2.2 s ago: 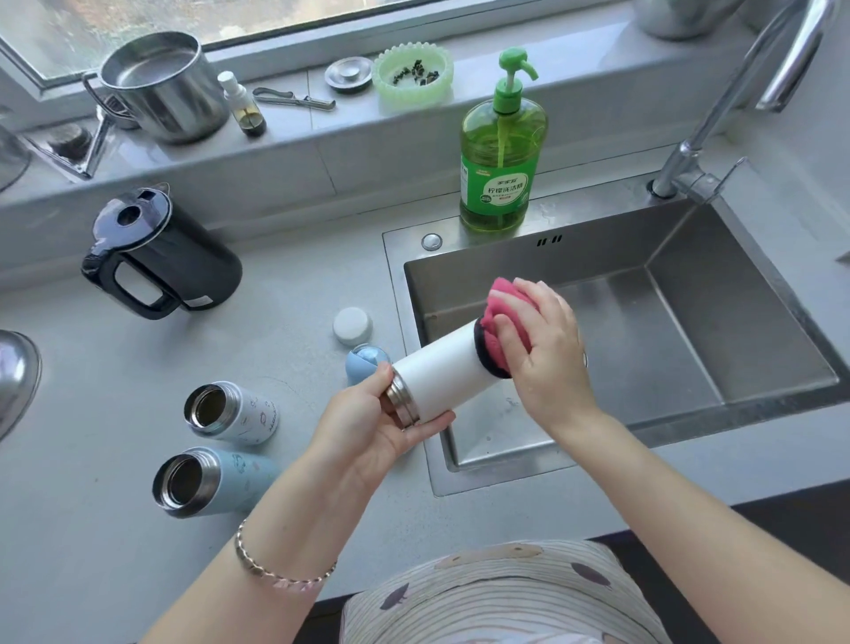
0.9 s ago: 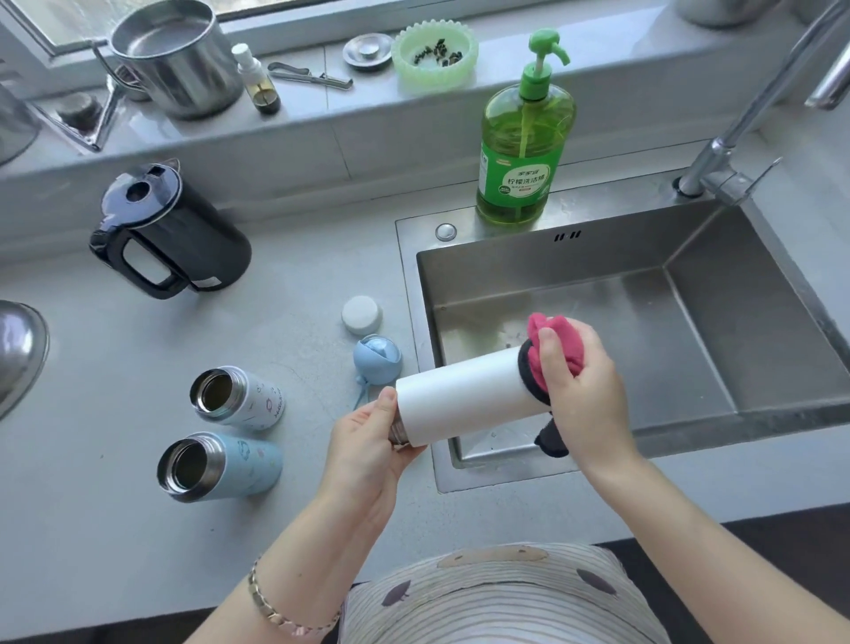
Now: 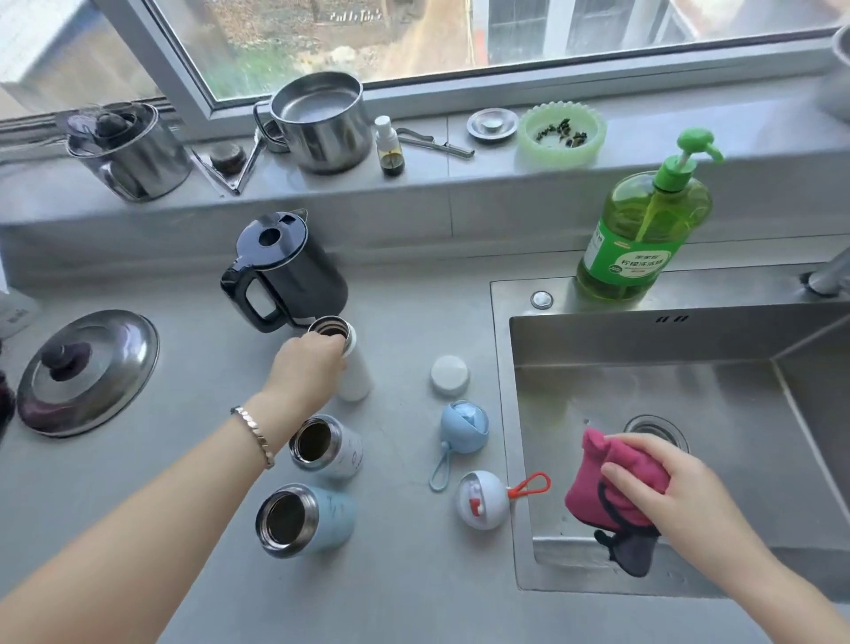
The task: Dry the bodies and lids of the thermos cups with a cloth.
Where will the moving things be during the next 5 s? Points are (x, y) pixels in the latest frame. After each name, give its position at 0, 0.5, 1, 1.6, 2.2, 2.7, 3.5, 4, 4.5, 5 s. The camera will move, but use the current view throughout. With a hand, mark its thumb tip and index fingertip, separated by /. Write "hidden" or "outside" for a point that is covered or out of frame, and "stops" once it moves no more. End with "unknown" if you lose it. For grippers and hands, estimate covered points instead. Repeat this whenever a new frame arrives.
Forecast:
pink cloth with dark trim: (616, 491) (655, 546) (722, 528) (657, 486) (700, 535) (700, 555) (690, 536) (675, 537) (620, 540) (625, 538)
white domed lid with red loop: (482, 499) (488, 499) (538, 478) (643, 505) (667, 491) (680, 567) (680, 585) (655, 547) (582, 574) (400, 503)
left hand: (336, 355)/(325, 354) (497, 528)/(466, 452) (559, 510)/(539, 451) (663, 554)/(628, 442) (658, 534)/(601, 439) (659, 562)/(666, 478) (660, 592)/(655, 480) (660, 586)/(624, 470) (595, 616)/(563, 513) (416, 517)/(379, 472)
right hand: (602, 470)/(595, 451) (639, 517)/(639, 498) (740, 494)/(737, 473) (634, 412)/(594, 433) (695, 514)/(656, 428) (658, 478)/(621, 464) (642, 481)/(619, 473) (654, 513)/(643, 452) (591, 493)/(565, 491) (611, 485)/(592, 483)

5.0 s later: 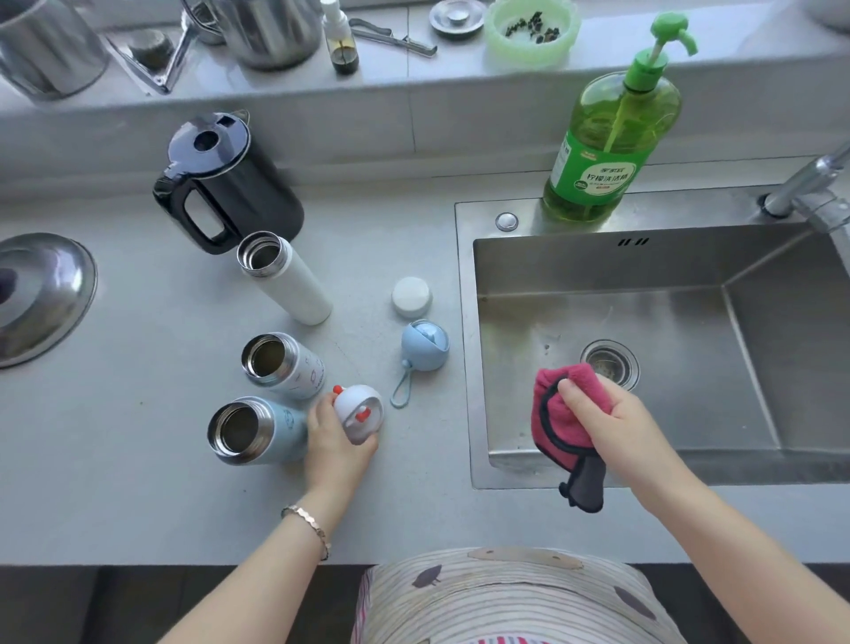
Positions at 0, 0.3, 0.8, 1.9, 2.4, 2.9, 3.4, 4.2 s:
pink cloth with dark trim: (567, 425) (568, 414) (611, 398) (650, 372) (658, 399) (658, 446) (684, 423) (664, 417)
white domed lid with red loop: (357, 412) (371, 398) stops
blue domed lid with strap: (424, 345) (424, 345) (442, 332) (616, 361) (638, 384) (637, 419) (643, 415) (637, 444)
left hand: (376, 429)/(339, 389) (400, 422)/(377, 360) (462, 353)/(430, 317) (620, 417)/(636, 320) (609, 342)/(618, 355) (629, 458)/(640, 362) (644, 468)/(624, 368) (603, 483)/(642, 380)
right hand: (557, 380)/(539, 378) (557, 371)/(542, 370) (608, 353)/(610, 352) (610, 352)/(612, 313) (617, 407)/(630, 338) (648, 370)/(593, 358) (644, 377)/(637, 359) (604, 357)/(620, 384)

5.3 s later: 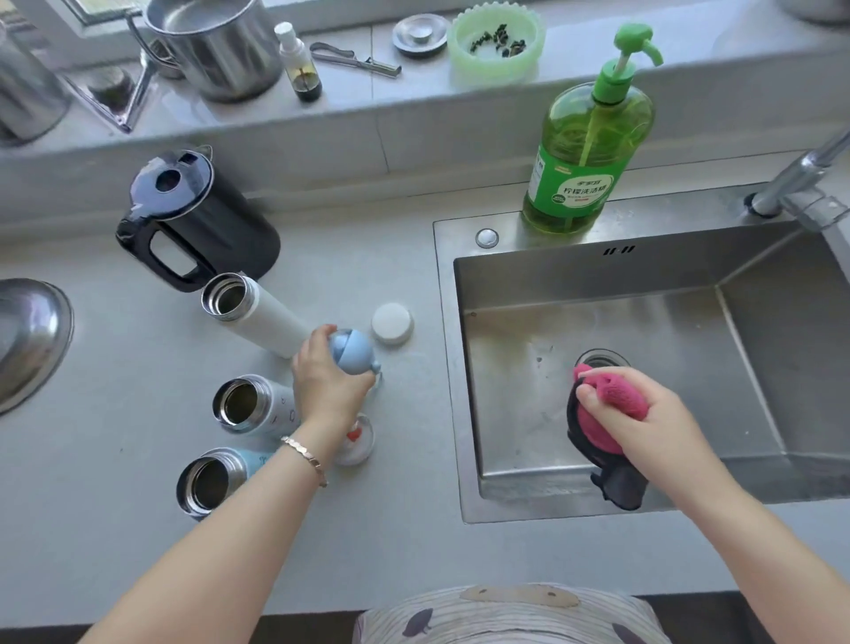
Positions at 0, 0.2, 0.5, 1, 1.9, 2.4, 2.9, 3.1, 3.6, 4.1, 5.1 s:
pink cloth with dark trim: (608, 428) (598, 420) (573, 400) (604, 407) (624, 410) (599, 442) (615, 469) (632, 471) (625, 450) (604, 457) (570, 412)
blue domed lid with strap: (351, 352) (333, 359) stops
flat white round lid: (392, 323) (392, 323) (392, 323) (398, 318) (592, 443) (583, 427) (573, 411) (594, 434) (582, 444) (564, 430) hidden
left hand: (374, 363)/(337, 328) (354, 367)/(314, 346) (370, 351)/(338, 309) (413, 325)/(389, 303) (598, 477)/(587, 353) (608, 484)/(596, 349) (597, 462)/(567, 370) (608, 491)/(589, 383) (574, 461)/(595, 422) (551, 432)/(539, 382) (398, 386)/(387, 346)
right hand: (576, 389)/(576, 384) (567, 390)/(565, 383) (543, 376)/(540, 365) (580, 376)/(597, 355) (579, 364)/(580, 368) (564, 403)/(561, 389) (577, 457)/(590, 394) (615, 441)/(607, 416) (604, 435)/(591, 375) (598, 412)/(578, 387) (544, 401)/(558, 386)

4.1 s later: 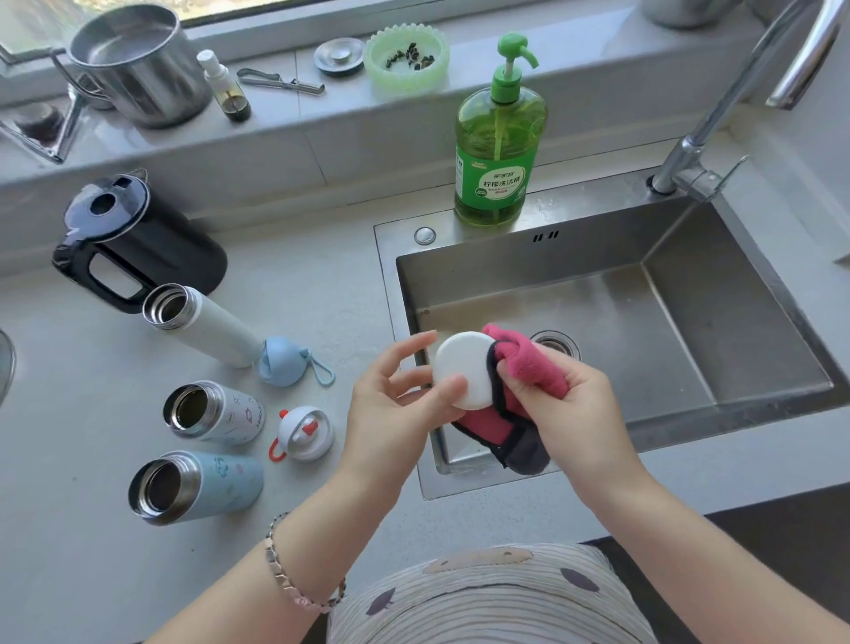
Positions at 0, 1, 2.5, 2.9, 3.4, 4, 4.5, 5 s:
pink cloth with dark trim: (513, 396) (513, 383) (490, 376) (510, 381) (476, 391) (532, 322) (547, 222) (605, 56)
flat white round lid: (465, 369) hidden (326, 384) stops
left hand: (467, 382)/(451, 338) (348, 378)/(335, 342) (449, 346)/(423, 329) (455, 366)/(469, 326) (449, 375)/(466, 303) (484, 288)/(493, 265) (568, 109)/(574, 130) (447, 49)/(459, 56)
right hand: (502, 357)/(486, 340) (468, 362)/(478, 347) (520, 351)/(527, 298) (556, 319)/(549, 307) (536, 344)/(495, 343) (584, 325)/(575, 302) (562, 165)/(573, 130) outside

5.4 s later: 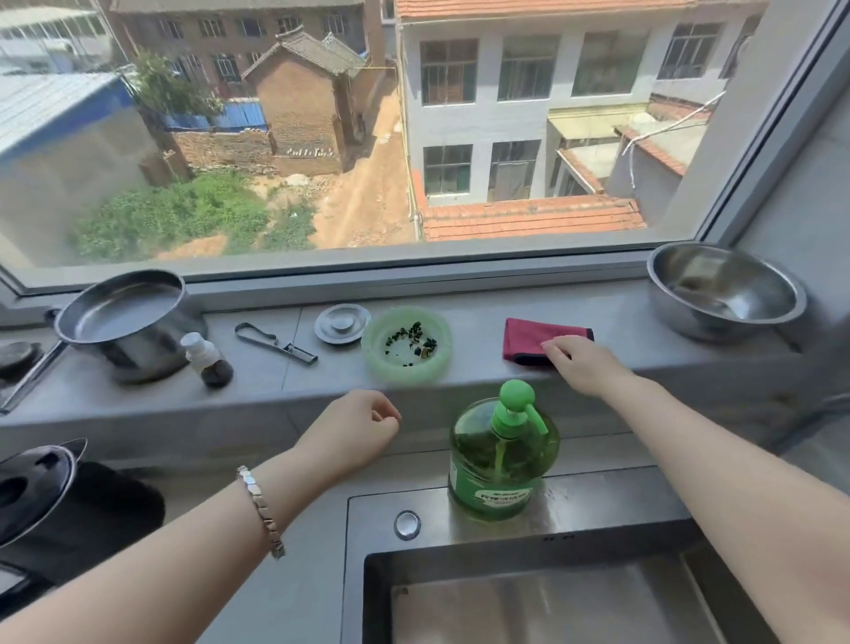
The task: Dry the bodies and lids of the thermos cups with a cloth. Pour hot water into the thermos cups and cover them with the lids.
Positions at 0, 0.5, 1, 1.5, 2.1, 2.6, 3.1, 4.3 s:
pink cloth with dark trim: (542, 341) (561, 324) stops
black electric kettle: (66, 515) (66, 515) (66, 515) (60, 506) (153, 523) (155, 530) (183, 550) outside
left hand: (389, 418)/(404, 423) outside outside outside outside outside outside outside
right hand: (546, 344)/(541, 347) (417, 588)/(416, 578) outside outside (102, 581)/(118, 501) (100, 588)/(121, 568) (118, 582)/(148, 571) outside

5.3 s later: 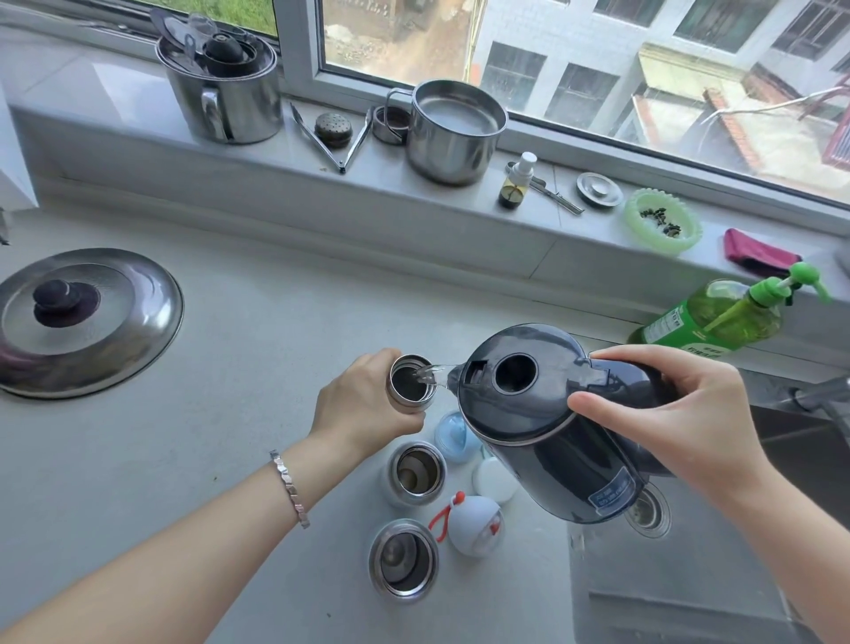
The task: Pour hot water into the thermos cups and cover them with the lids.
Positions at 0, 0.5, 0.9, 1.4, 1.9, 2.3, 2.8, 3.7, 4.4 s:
tall plain white thermos: (410, 385) (413, 388) (413, 390) (412, 395) (412, 397) (411, 397) (416, 398) (406, 358) (406, 358)
black electric kettle: (549, 420) (549, 421) (553, 425) (556, 430) (557, 431) (556, 430) (543, 425) (564, 468) (582, 556)
left hand: (424, 409)/(410, 365) (427, 407)/(412, 370) (427, 408)/(411, 373) (426, 413)/(411, 375) (427, 416)/(409, 381) (426, 413)/(410, 380) (435, 411)/(417, 372) (431, 374)/(396, 304) (417, 497)/(421, 425)
right hand: (568, 413)/(582, 366) (573, 409)/(576, 354) (570, 414)/(569, 357) (570, 422)/(567, 360) (565, 423)/(565, 364) (550, 424)/(562, 360) (557, 420)/(578, 373) (584, 481)/(608, 450) (599, 573)/(631, 520)

